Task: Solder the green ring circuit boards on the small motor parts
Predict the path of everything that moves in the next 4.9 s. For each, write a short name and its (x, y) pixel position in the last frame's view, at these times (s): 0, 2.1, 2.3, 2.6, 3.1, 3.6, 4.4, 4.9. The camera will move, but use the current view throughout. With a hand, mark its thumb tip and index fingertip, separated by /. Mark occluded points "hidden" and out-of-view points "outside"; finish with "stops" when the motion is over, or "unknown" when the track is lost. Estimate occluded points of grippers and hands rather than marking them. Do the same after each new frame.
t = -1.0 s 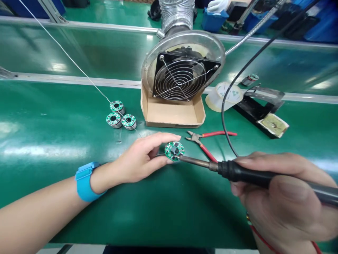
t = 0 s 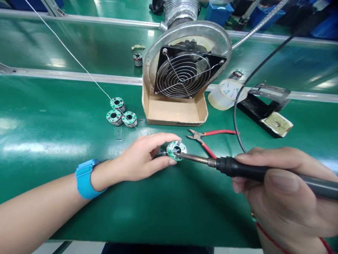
black soldering iron: (256, 173) hidden (257, 163) (231, 197) (220, 184) (181, 164) (234, 184) (230, 182)
thin silver solder wire: (106, 94) (106, 94) (106, 94) (106, 94) (106, 94) (116, 130) (121, 115) (119, 120)
motor part with green ring board: (176, 150) (32, 43) stops
motor part with green ring board: (138, 60) (73, 123) (81, 146) (153, 168) (168, 183) (167, 148) stops
left hand: (173, 159)/(181, 143) (86, 130)/(89, 118) (96, 151)/(104, 140) (164, 191)/(164, 166) (178, 199)/(178, 175) (154, 150)/(158, 141) (149, 149)/(160, 148) (156, 147)/(165, 146)

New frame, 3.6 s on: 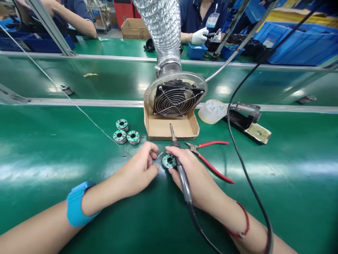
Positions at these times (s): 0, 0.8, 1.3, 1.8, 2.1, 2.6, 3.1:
black soldering iron: (182, 175) (226, 187) (222, 186) (220, 180) (218, 180) (218, 178) (234, 152)
thin silver solder wire: (124, 148) (128, 135) (127, 140) (125, 141) (125, 141) (125, 140) (123, 137)
left hand: (158, 164)/(160, 155) (153, 164)/(162, 161) (159, 162)/(167, 159) (164, 164)/(170, 157) (164, 165)/(170, 157) (164, 165)/(170, 158) (163, 169)/(172, 158)
right hand: (174, 167)/(163, 151) (204, 176)/(200, 172) (202, 176)/(200, 171) (201, 171)/(199, 169) (202, 170)/(200, 169) (203, 172)/(201, 170) (217, 142)/(212, 132)

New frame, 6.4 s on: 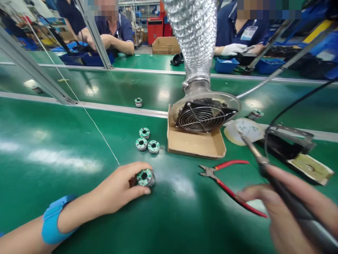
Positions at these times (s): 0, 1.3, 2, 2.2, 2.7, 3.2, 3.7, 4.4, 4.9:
black soldering iron: (288, 198) (241, 205) (236, 205) (235, 210) (203, 200) (265, 228) (262, 229) (267, 229) (268, 226)
thin silver solder wire: (108, 146) (108, 146) (108, 146) (108, 146) (145, 152) (153, 140) (154, 141) (148, 145) (148, 145)
motor part with green ring board: (145, 178) (195, 198) (195, 200) (195, 200) (189, 180) stops
left hand: (147, 186)/(151, 174) (202, 216)/(201, 206) (200, 216)/(204, 209) (199, 215)/(202, 206) (173, 176)/(178, 163) (175, 180)/(184, 171) (174, 180)/(185, 173) (182, 180)/(191, 173) (182, 181)/(190, 174)
right hand: (248, 189)/(245, 167) (203, 186)/(203, 162) (204, 188)/(201, 166) (204, 188)/(199, 169) (194, 186)/(184, 167) (234, 205)/(232, 192) (231, 207)/(229, 204) (233, 204)/(228, 202) (234, 203)/(231, 203)

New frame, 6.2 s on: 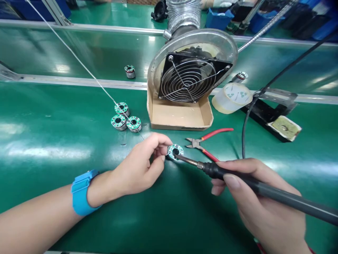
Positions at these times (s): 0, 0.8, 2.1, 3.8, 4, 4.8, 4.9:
black soldering iron: (254, 186) (295, 149) (230, 172) hidden (257, 161) (234, 169) (231, 174)
red-handled cutting pliers: (206, 144) (206, 144) (203, 167) (204, 140) stops
thin silver solder wire: (129, 121) (118, 117) stops
motor part with green ring board: (175, 152) (174, 151) (172, 157) (72, 49) stops
motor part with green ring board: (129, 71) (129, 71) (129, 71) (92, 131) (123, 149) (181, 174) (180, 174)
left hand: (159, 155)/(170, 147) (167, 157)/(171, 141) (174, 164)/(168, 152) (96, 138)/(102, 128) (128, 159)/(134, 145) (190, 192)/(185, 180) (187, 188)/(187, 176)
right hand: (219, 170)/(217, 167) (252, 133)/(253, 118) (214, 170)/(206, 160) unknown

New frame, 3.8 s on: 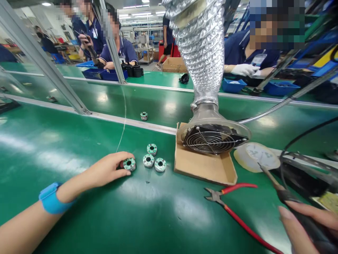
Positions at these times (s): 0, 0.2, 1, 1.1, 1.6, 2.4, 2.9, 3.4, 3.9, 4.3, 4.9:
black soldering iron: hidden (293, 250) (263, 251) outside (210, 231) outside outside outside outside outside outside
thin silver solder wire: (123, 131) (123, 131) (123, 131) (123, 131) (146, 165) (146, 161) (149, 161) (150, 162) (152, 160) stops
motor part with green ring board: (129, 164) (153, 190) (207, 237) (206, 236) (196, 205) stops
left hand: (129, 170)/(134, 161) (155, 200)/(160, 187) outside/(211, 247) outside/(213, 243) (182, 208)/(187, 177) (180, 198)/(181, 206) (180, 198)/(181, 206) (180, 197)/(182, 206) (186, 203)/(196, 194) (188, 205)/(196, 198) (188, 205)/(197, 199)

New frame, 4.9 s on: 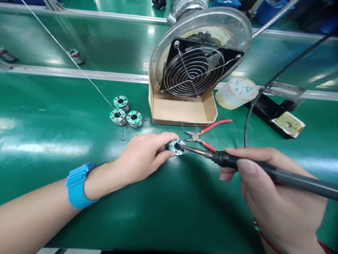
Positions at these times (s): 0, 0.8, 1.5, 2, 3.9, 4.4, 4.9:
black soldering iron: (263, 170) (255, 138) (240, 147) (230, 171) hidden hidden (269, 130)
red-handled cutting pliers: (205, 136) (205, 136) (209, 145) (202, 160) hidden (203, 137) (203, 137)
motor part with green ring board: (176, 147) (175, 146) (173, 144) (174, 150) (87, 30) stops
motor part with green ring board: (76, 56) (76, 56) (76, 56) (76, 56) (30, 45) (115, 95) (115, 96)
motor part with green ring board: (116, 37) (116, 37) (116, 37) (116, 37) (116, 37) (116, 37) (99, 60)
left hand: (168, 150)/(177, 143) (166, 151)/(177, 130) (170, 153)/(169, 139) (169, 157)/(170, 145) (31, 32)/(27, 37) (109, 80)/(107, 95) (111, 66)/(107, 64)
right hand: (232, 154)/(225, 152) (241, 129)/(238, 114) (211, 150)/(221, 136) (215, 164)/(209, 155) unknown

